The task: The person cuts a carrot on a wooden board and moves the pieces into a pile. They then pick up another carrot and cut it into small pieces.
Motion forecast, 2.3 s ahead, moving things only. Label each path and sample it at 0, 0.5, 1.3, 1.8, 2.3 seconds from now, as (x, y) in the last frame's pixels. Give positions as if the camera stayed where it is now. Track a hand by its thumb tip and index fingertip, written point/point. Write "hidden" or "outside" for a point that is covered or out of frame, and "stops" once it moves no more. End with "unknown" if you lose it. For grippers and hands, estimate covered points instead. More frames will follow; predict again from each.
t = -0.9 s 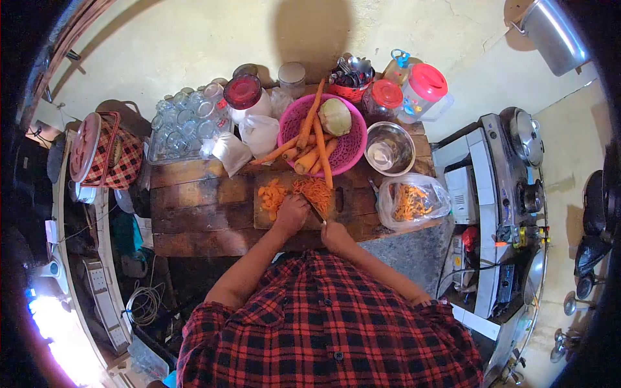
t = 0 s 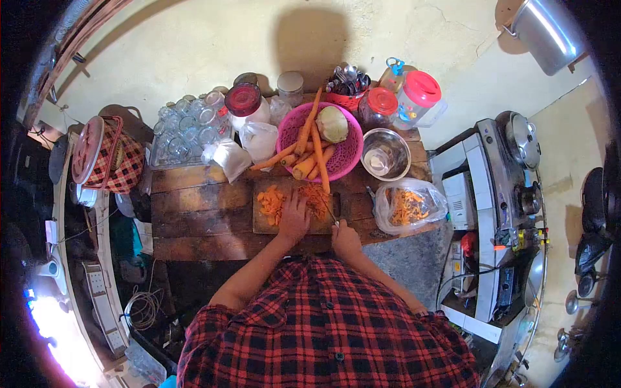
kitchen knife: (330, 211) (323, 221) (320, 223) (317, 224) (315, 221)
small stack of carrot slices: (271, 202) (281, 206) (298, 229) hidden hidden
left hand: (308, 211)/(308, 197) (284, 201)/(279, 190) (302, 226)/(304, 219) (311, 227)/(309, 223) (312, 236)/(310, 223)
right hand: (334, 226)/(342, 227) (328, 231)/(335, 231) (331, 239)/(338, 238) (327, 239)/(333, 239) (323, 235)/(331, 233)

